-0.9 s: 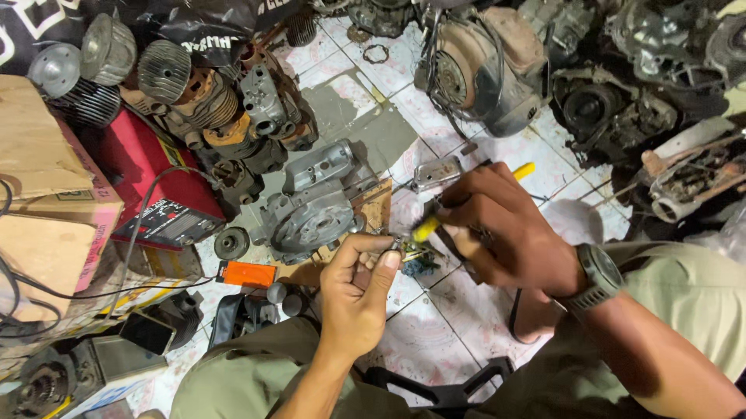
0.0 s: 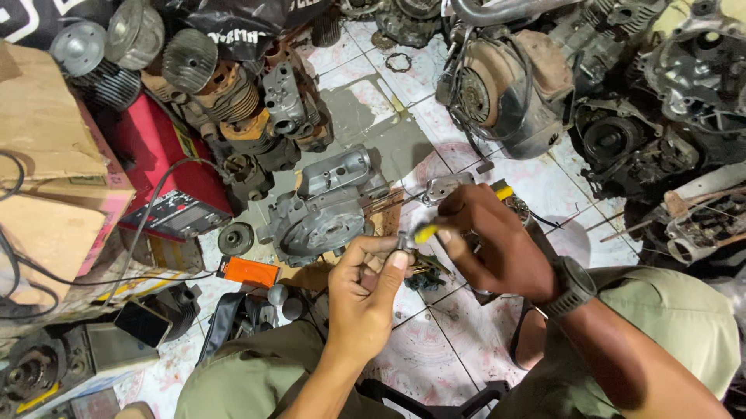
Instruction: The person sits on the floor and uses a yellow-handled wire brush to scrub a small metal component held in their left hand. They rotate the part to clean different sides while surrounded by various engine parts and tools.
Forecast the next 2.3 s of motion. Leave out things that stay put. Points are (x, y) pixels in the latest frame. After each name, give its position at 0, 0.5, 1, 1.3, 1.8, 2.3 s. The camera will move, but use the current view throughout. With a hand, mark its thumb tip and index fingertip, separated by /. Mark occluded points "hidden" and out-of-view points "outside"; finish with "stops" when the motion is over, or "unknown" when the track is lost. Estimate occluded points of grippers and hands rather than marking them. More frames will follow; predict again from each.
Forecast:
yellow-handled wire brush: (452, 219) (466, 220) (481, 232) (485, 228) (471, 241) (472, 228)
small metal component: (403, 242) (412, 246) (427, 249) (429, 243) (426, 245) (410, 235)
left hand: (402, 258)/(398, 248) (414, 261)/(408, 251) (430, 263)/(417, 251) (419, 255)/(433, 260) (425, 258)/(421, 251) (408, 249)/(406, 232)
right hand: (447, 236)/(441, 229) (451, 228)/(451, 210) (440, 244)/(425, 234) (445, 239)/(432, 229) (433, 244)/(430, 241) (468, 241)/(465, 221)

